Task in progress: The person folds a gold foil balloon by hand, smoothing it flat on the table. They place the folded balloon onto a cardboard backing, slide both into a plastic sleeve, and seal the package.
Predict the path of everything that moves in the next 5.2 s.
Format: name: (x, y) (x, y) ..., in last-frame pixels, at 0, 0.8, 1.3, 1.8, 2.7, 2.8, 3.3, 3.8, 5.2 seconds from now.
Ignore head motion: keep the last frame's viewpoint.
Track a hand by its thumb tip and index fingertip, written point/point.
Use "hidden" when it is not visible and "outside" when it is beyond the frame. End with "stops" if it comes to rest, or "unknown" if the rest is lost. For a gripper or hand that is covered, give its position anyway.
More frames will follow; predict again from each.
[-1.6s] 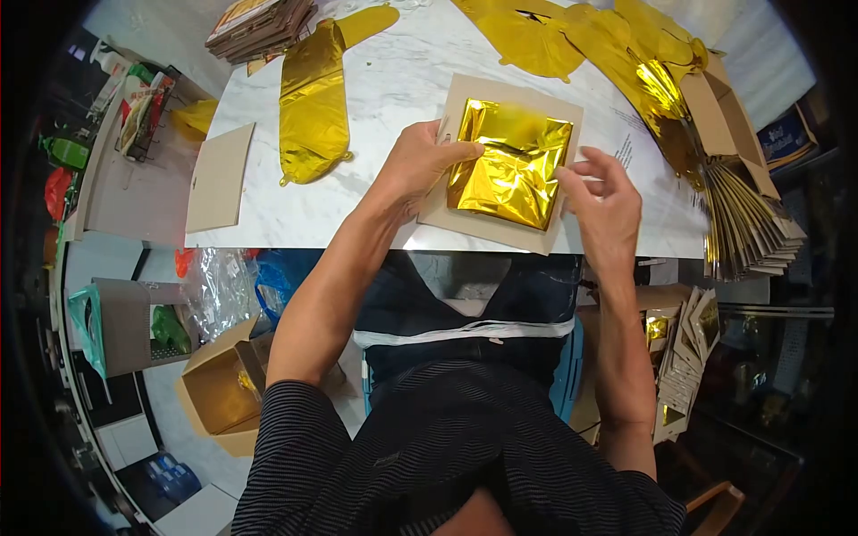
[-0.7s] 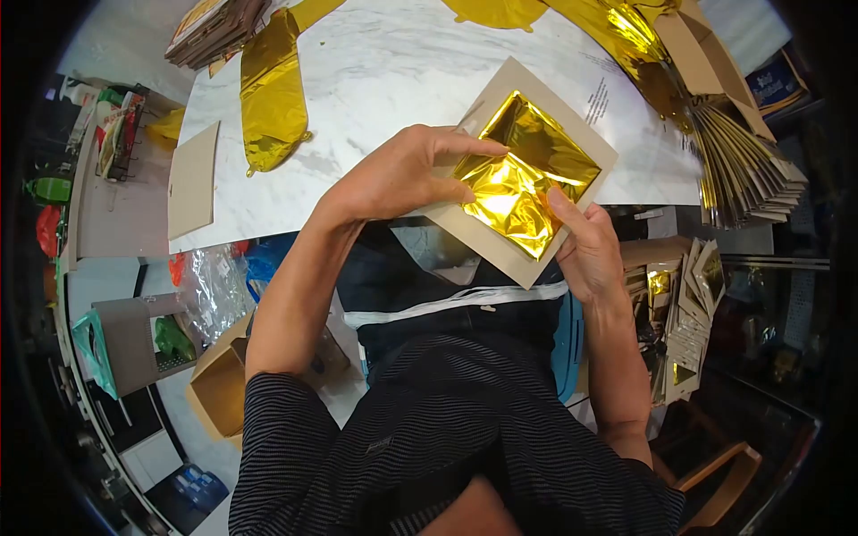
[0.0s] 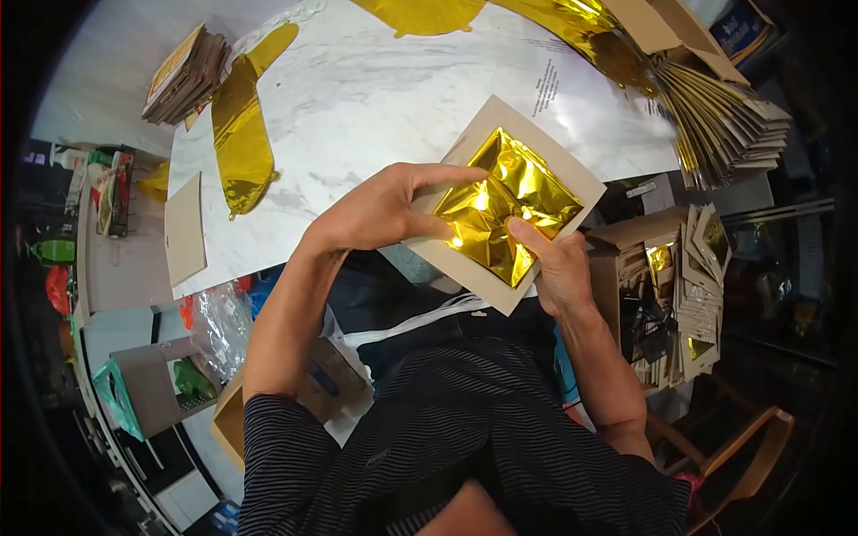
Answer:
folded gold foil balloon: (508, 206) (552, 269) (546, 255) (538, 258) (535, 266) (529, 265) (546, 248) (535, 245) (521, 215)
cardboard backing card: (503, 205) (553, 261) (546, 248) (539, 253) (531, 258) (526, 258) (540, 240) (529, 237) (516, 215)
clear plastic sleeve: (583, 111) (602, 111) (609, 120) (614, 124) (476, 102) (433, 121) (391, 156) (382, 157) (420, 160)
left hand: (450, 236)/(485, 175) (596, 103)/(588, 94) (581, 85)/(592, 81) (610, 110)/(604, 100) (432, 112)/(446, 82) (415, 138)/(425, 75) (417, 192)/(409, 166) (388, 180)/(396, 159) (476, 121)/(474, 113)
right hand: (515, 223)/(516, 197) (558, 281)/(564, 258) (553, 268)/(554, 245) (546, 274)/(546, 247) (543, 278)/(545, 255) (538, 279)/(542, 254) (555, 269)/(565, 232) (543, 263)/(556, 228) (533, 230)/(537, 207)

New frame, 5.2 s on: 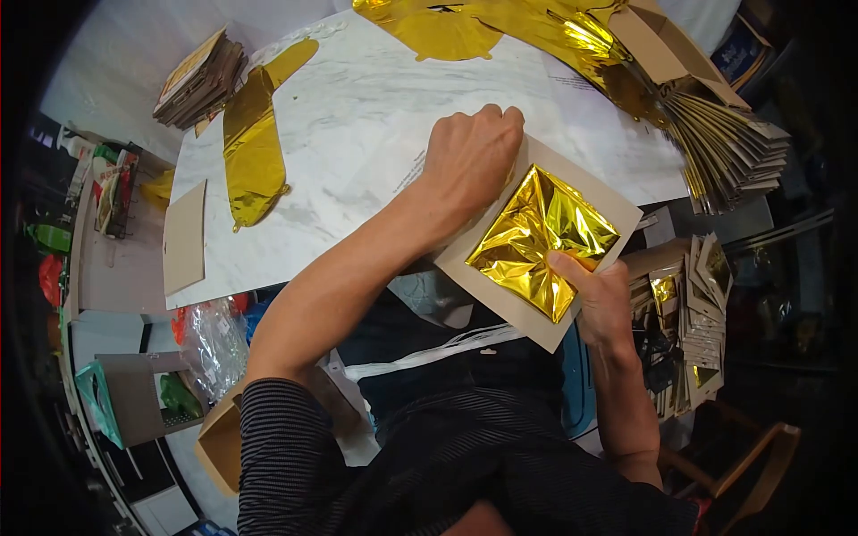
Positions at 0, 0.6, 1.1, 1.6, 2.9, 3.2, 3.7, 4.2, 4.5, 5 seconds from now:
folded gold foil balloon: (542, 241) (543, 238) (534, 254) (523, 262) (505, 242) (503, 236) (498, 242) (501, 242) (497, 241) (464, 232)
cardboard backing card: (536, 241) (538, 238) (528, 254) (518, 261) (500, 244) (496, 236) (482, 236) (479, 234) (475, 232) (463, 233)
clear plastic sleeve: (442, 181) (442, 179) (435, 184) (425, 186) (458, 186) (456, 182) (445, 184) (443, 182) (439, 169) (437, 187)
left hand: (500, 145)/(498, 136) (509, 148)/(508, 137) (476, 221)/(481, 205) (477, 252)/(482, 231) (461, 220)/(470, 196) (479, 220)/(482, 204) (483, 208)/(487, 193) (495, 211)/(493, 199) stops
right hand: (554, 256)/(557, 233) (554, 254)/(553, 236) (534, 270)/(538, 248) (520, 277)/(525, 254) (521, 288)/(522, 313) (515, 281)/(516, 305) (500, 278)/(499, 301) (498, 277)/(496, 300) (493, 275)/(492, 299) (483, 278)/(483, 302)

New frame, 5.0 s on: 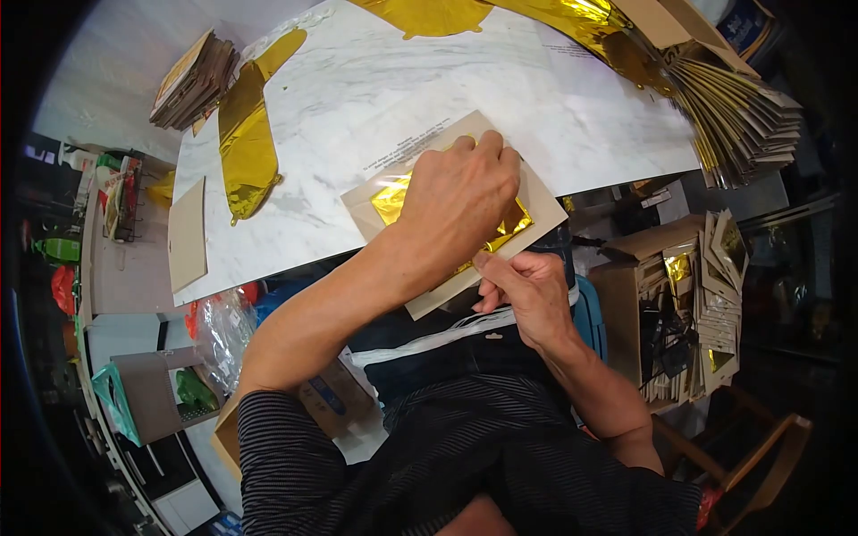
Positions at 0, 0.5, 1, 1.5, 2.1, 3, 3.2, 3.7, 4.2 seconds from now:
folded gold foil balloon: (456, 210) (449, 208) (472, 187) (452, 195) (478, 182) (468, 183) (465, 188) (422, 216) (424, 213)
cardboard backing card: (454, 212) (450, 212) (466, 194) (453, 199) (471, 187) (464, 184) (465, 189) (420, 216) (421, 214)
clear plastic sleeve: (424, 165) (426, 169) (440, 166) (432, 170) (448, 164) (454, 167) (460, 175) (419, 205) (420, 208)
left hand: (485, 189)/(483, 175) (481, 197)/(478, 177) (460, 208)/(456, 193) (481, 199)/(474, 187) (465, 205)/(463, 190) (473, 257)/(490, 204) (497, 324)/(496, 299) (446, 265)/(472, 263) (455, 258)/(475, 259)
right hand: (478, 258)/(479, 284) (473, 260)/(473, 284) (485, 244)/(481, 269) (476, 249)/(474, 274) (491, 236)/(486, 261) (524, 226)/(518, 211) (512, 229)/(506, 221) (481, 263)/(472, 262) (493, 279)/(475, 276)

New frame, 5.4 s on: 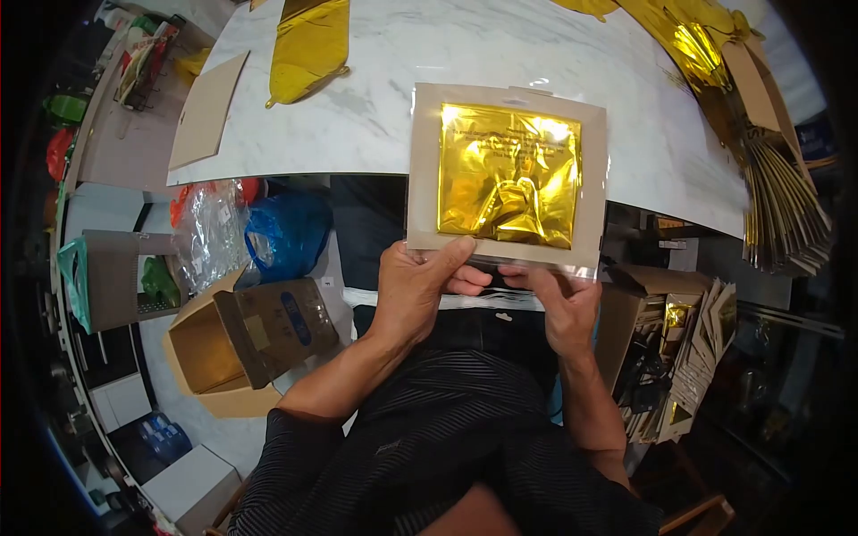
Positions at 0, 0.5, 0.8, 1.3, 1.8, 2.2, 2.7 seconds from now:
left hand: (466, 240)/(474, 240) (475, 245)/(484, 240) (479, 254)/(488, 249) (489, 259)/(497, 264) (478, 84)/(467, 75) (531, 81)/(526, 85) (519, 93)/(519, 84)
right hand: (535, 266)/(519, 259) (547, 254)/(530, 254) (554, 251)/(537, 253) (550, 254)/(532, 241) (554, 249)/(538, 244) (562, 245)/(545, 241) (564, 241)/(546, 235)

